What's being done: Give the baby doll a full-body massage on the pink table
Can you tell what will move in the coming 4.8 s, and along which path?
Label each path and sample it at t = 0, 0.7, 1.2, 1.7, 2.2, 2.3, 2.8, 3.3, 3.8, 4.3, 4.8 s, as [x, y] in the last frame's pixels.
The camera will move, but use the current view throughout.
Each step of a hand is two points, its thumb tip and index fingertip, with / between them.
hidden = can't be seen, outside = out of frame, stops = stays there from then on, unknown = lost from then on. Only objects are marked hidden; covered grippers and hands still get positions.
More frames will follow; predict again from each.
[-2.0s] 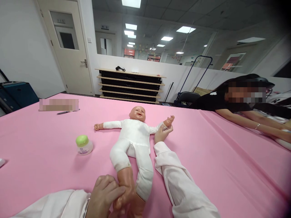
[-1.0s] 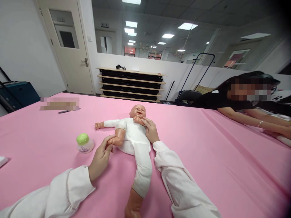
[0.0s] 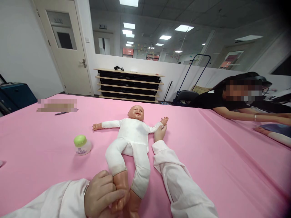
left hand: [120, 200]/[125, 192] [122, 217]/[126, 212] outside outside/[126, 217] [116, 153]/[117, 146] [117, 152]/[118, 146] [117, 152]/[117, 146] [116, 152]/[117, 147] [117, 152]/[117, 146] [117, 152]/[118, 146] [122, 145]/[121, 135]
right hand: [157, 121]/[160, 118] [155, 122]/[156, 119] [154, 122]/[153, 121] [153, 125]/[149, 124] [151, 126]/[147, 125] [151, 126]/[147, 125] [151, 126]/[147, 126] [151, 127]/[147, 125] [151, 126]/[147, 126] [156, 130]/[155, 125] [174, 129]/[172, 131]

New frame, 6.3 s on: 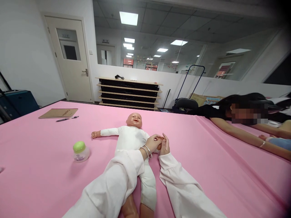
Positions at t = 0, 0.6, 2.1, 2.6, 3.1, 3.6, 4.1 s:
left hand: [162, 140]/[163, 139] [161, 138]/[162, 138] [160, 136]/[159, 132] [110, 128]/[112, 129] [106, 136]/[100, 133] [99, 133]/[95, 131] [98, 130]/[103, 129]
right hand: [164, 139]/[163, 134] [163, 140]/[162, 133] [169, 138]/[169, 135] [169, 138]/[171, 136] [114, 125]/[111, 121] [100, 127]/[100, 130] [99, 127]/[97, 128]

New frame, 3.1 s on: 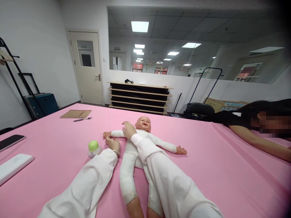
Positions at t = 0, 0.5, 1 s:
left hand: [116, 138]/[111, 135] [110, 134]/[106, 132] [109, 131]/[113, 131]
right hand: [124, 128]/[122, 124] [111, 129]/[110, 131] [110, 128]/[108, 129]

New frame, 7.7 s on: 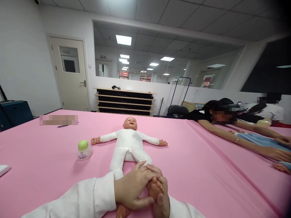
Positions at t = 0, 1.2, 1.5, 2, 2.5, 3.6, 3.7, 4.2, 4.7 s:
left hand: [153, 204]/[161, 180] [157, 198]/[164, 185] [158, 194]/[162, 183] [159, 202]/[163, 183] [157, 201]/[162, 182] [156, 206]/[163, 182] [157, 206]/[163, 182] [157, 194]/[164, 182] [158, 196]/[164, 183]
right hand: [162, 193]/[152, 170] [158, 191]/[153, 171] [152, 197]/[154, 172] [158, 202]/[153, 173] [156, 197]/[153, 173] [154, 202]/[154, 174] [156, 200]/[154, 174] [159, 203]/[153, 173] [160, 201]/[152, 173]

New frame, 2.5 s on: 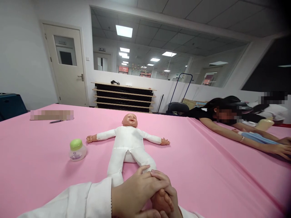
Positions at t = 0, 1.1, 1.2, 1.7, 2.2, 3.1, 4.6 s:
left hand: outside/[170, 193] outside/[172, 195] outside/[172, 195] [165, 211]/[172, 194] [166, 215]/[172, 196] [164, 214]/[172, 195] [165, 217]/[173, 197]
right hand: [163, 214]/[159, 182] outside/[159, 183] outside/[160, 184] outside/[158, 182] outside/[157, 182] [172, 215]/[157, 182] [174, 215]/[160, 188]

